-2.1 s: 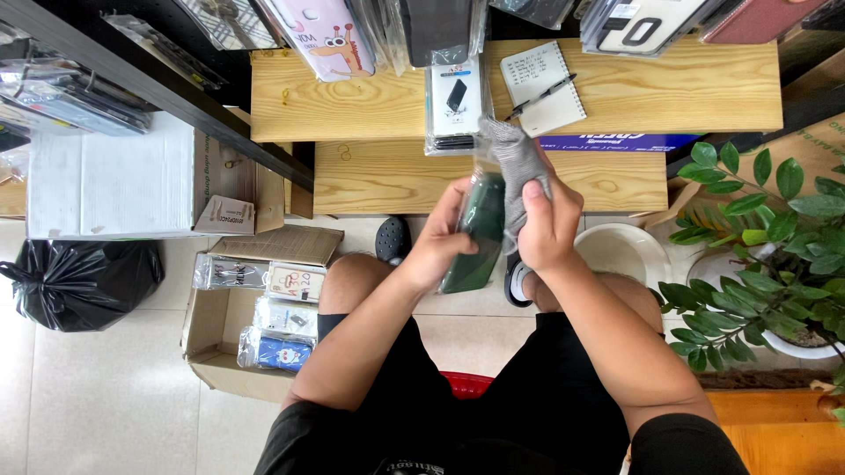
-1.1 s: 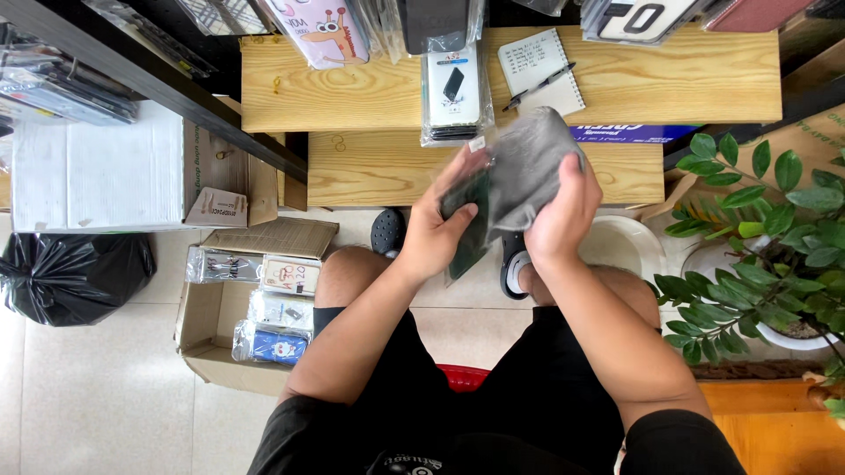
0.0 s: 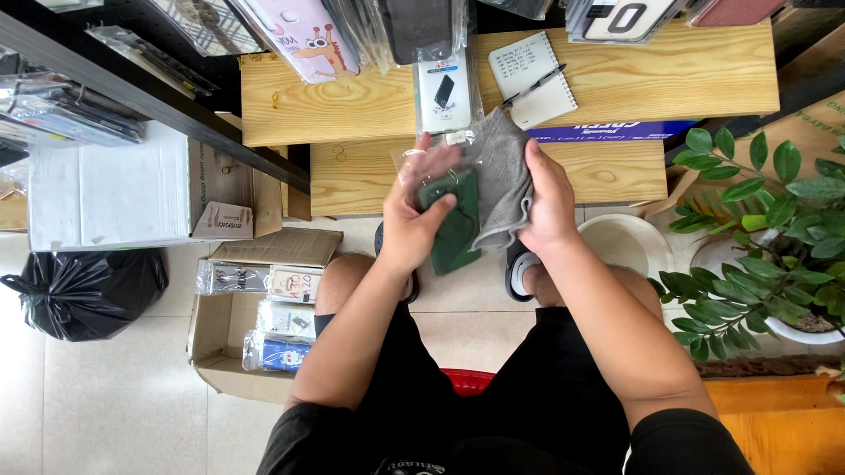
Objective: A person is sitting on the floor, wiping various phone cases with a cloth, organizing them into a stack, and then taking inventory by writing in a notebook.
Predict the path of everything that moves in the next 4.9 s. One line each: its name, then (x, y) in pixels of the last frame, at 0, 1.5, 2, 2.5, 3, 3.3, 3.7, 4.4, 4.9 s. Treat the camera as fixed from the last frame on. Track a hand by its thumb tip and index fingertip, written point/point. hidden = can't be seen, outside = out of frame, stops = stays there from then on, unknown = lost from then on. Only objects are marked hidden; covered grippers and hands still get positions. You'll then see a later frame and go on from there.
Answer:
green phone case in clear bag: (450, 219) (426, 220) (410, 215) (390, 198) (386, 177) (421, 156) (479, 243) (415, 207) (432, 200)
gray cloth: (500, 178) (491, 202) (473, 193) (460, 182) (396, 245) (418, 209) (504, 136) (451, 196) (506, 162)
left hand: (454, 196)/(424, 137) (426, 228)/(453, 160) (396, 219)/(432, 148) (360, 154)/(385, 124) (340, 149)/(356, 110) (374, 169)/(401, 125) (478, 227)/(477, 165) (395, 196)/(410, 163) (403, 171)/(413, 123)
right hand: (527, 138)/(503, 155) (498, 168)/(477, 174) (494, 202)/(484, 190) (469, 194)/(457, 164) (398, 303)/(375, 258) (409, 260)/(391, 212) (507, 153)/(493, 147) (437, 233)/(431, 191) (479, 195)/(490, 153)

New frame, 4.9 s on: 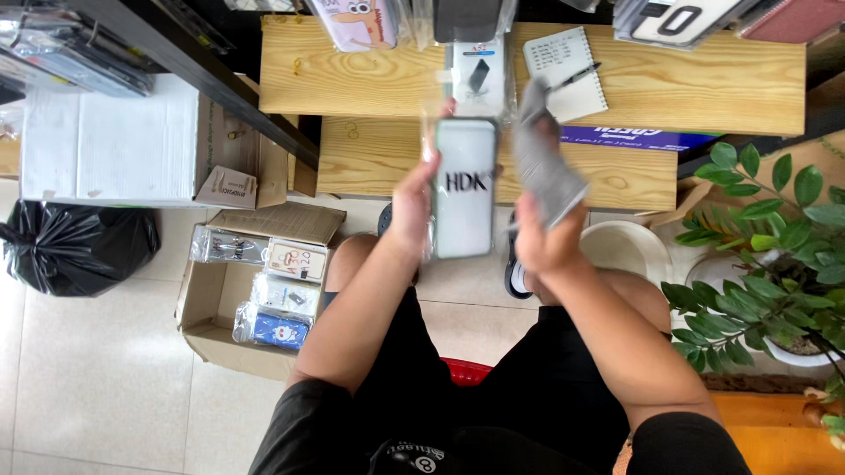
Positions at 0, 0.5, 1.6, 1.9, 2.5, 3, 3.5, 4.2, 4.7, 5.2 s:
green phone case in clear bag: (463, 186) (467, 242) (470, 202) (469, 193) (421, 192) (500, 85) (477, 74) (474, 102) (452, 176) (381, 321)
gray cloth: (545, 156) (488, 168) (632, 141) (673, 85) (666, 89) stops
stack of packaged phone cases: (478, 77) (478, 77) (478, 77) (478, 77) (478, 77) (478, 77) (478, 77) (476, 109) (453, 162) (378, 271)
left hand: (440, 153)/(452, 105) (442, 163)/(483, 146) (459, 182)/(470, 129) (449, 164)/(446, 137) (391, 133)/(416, 91) (422, 127)/(424, 122) (442, 80)/(435, 82) (475, 109)/(443, 110) (462, 193)/(417, 162) (380, 343)/(309, 262)
right hand: (515, 186)/(531, 144) (460, 205)/(455, 167) (679, 101)/(665, 109) (707, 99)/(693, 117) (449, 219)/(445, 219) (521, 106)/(521, 112) (485, 96)/(492, 97) (497, 114)/(504, 96) (454, 169)/(466, 156) (382, 338)/(421, 241)

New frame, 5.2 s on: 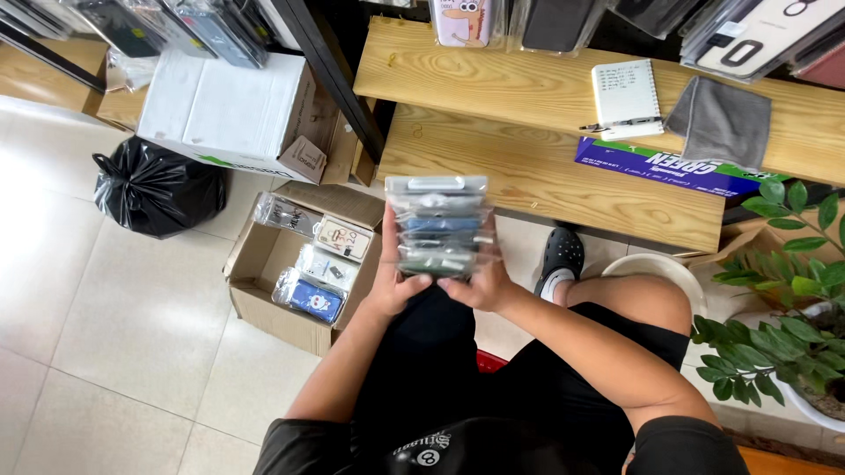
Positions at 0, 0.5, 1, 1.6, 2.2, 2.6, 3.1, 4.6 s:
green phone case in clear bag: (436, 264) (445, 210) (500, 157) (492, 168) (497, 166) (493, 176) (499, 169) (506, 168)
stack of packaged phone cases: (437, 227) (453, 177) (529, 151) (525, 167) (533, 164) (532, 170) (533, 162) (525, 146)
left hand: (432, 281)/(386, 202) (435, 194)/(434, 167) (485, 122)/(525, 130) (475, 145)/(509, 146) (479, 146)/(512, 151) (479, 146)/(514, 150) (481, 147)/(518, 153) (512, 144)/(512, 131)
right hand: (431, 283)/(483, 201) (454, 235)/(514, 157) (571, 185)/(584, 141) (559, 191)/(574, 163) (581, 182)/(565, 163) (557, 189)/(558, 168) (540, 200)/(541, 180) (521, 190)/(592, 115)

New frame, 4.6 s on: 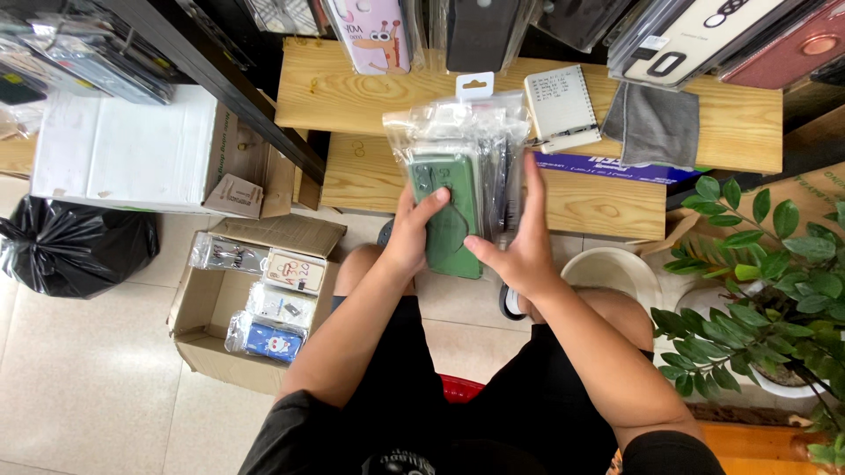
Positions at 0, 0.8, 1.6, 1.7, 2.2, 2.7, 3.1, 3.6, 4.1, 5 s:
green phone case in clear bag: (446, 215) (398, 303) (506, 228) (513, 224) (530, 208) (576, 196) (565, 203) (557, 216) (564, 203) (582, 198)
stack of packaged phone cases: (465, 182) (400, 263) (500, 196) (507, 192) (513, 181) (547, 176) (536, 182) (525, 194) (534, 178) (547, 176)
yellow rubber band: (316, 84) (316, 84) (316, 84) (326, 90) (389, 123) (480, 172) hidden hidden hidden (468, 173)
left hand: (449, 190)/(448, 170) (407, 335)/(338, 242) (340, 119)/(339, 113) (324, 100)/(315, 92) (392, 120)/(404, 121) (509, 172)/(507, 175) (499, 180)/(490, 183) (497, 184)/(495, 185) (489, 176)/(492, 186) (483, 173)/(480, 165)
right hand: (464, 239)/(527, 155) (398, 328)/(440, 228) (495, 235)/(525, 178) (501, 230)/(531, 174) (516, 212)/(518, 167) (579, 192)/(546, 167) (571, 202)/(541, 172) (561, 212)/(530, 193) (566, 201)/(537, 181) (589, 188)/(550, 165)

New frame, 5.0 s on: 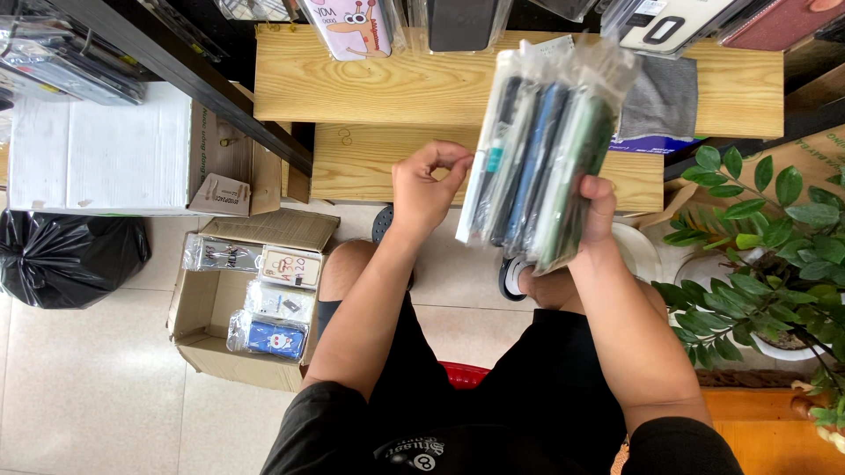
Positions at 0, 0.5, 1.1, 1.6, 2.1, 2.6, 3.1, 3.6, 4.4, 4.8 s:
green phone case in clear bag: (576, 182) (559, 183) (552, 187) (456, 287) (396, 424) (397, 416) (398, 407) (399, 399) (404, 436) (408, 448)
stack of packaged phone cases: (539, 161) (526, 161) (528, 164) (448, 244) (396, 386) (389, 364) (407, 373) (392, 362) (398, 399) (405, 408)
yellow rubber band: (456, 164) (449, 161) (449, 146) (389, 248) (337, 430) (327, 424) hidden hidden (388, 332) (374, 324)
left hand: (471, 160)/(468, 152) (435, 169)/(437, 169) (468, 177)/(453, 113) (465, 300)/(383, 167) (415, 434)/(354, 359) (405, 412)/(365, 334) (389, 383)/(376, 349) (412, 393)/(350, 315) (412, 433)/(367, 356) (419, 440)/(374, 367)
right hand: (582, 171)/(541, 148) (562, 179)/(533, 162) (546, 192)/(542, 143) (450, 288)/(443, 216) (425, 375)/(411, 304) (336, 456)/(329, 436) (369, 444)/(330, 438) (489, 412)/(490, 385) (376, 311)/(380, 296) (391, 299)/(403, 293)

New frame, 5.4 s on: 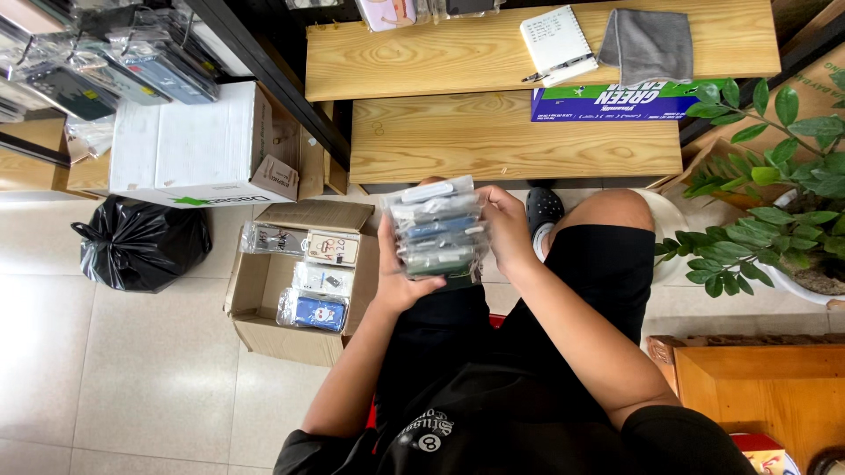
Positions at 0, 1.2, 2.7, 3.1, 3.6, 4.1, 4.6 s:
green phone case in clear bag: (442, 264) (480, 170) (466, 28) stops
stack of packaged phone cases: (438, 232) (481, 155) (466, 37) stops
small spiral notebook: (558, 45) (558, 45) (521, 48) (493, 108) (505, 111) (518, 132) (522, 126)
black ballpoint pen: (558, 67) (558, 67) (552, 119) (636, 86) (587, 62) (549, 136) (560, 142)
yellow rubber band: hidden (480, 157) hidden (467, 30) stops
left hand: (449, 283)/(387, 207) (474, 149)/(444, 132) (475, 58)/(503, 51) (434, 77)/(507, 45) (458, 82)/(520, 57) (474, 114)/(526, 103) (482, 100)/(544, 84)
right hand: (476, 200)/(465, 198) (548, 110)/(542, 91) (543, 89)/(539, 75) (617, 46)/(587, 74) (622, 23)/(577, 73) (508, 118)/(520, 110) (516, 120)/(521, 122)

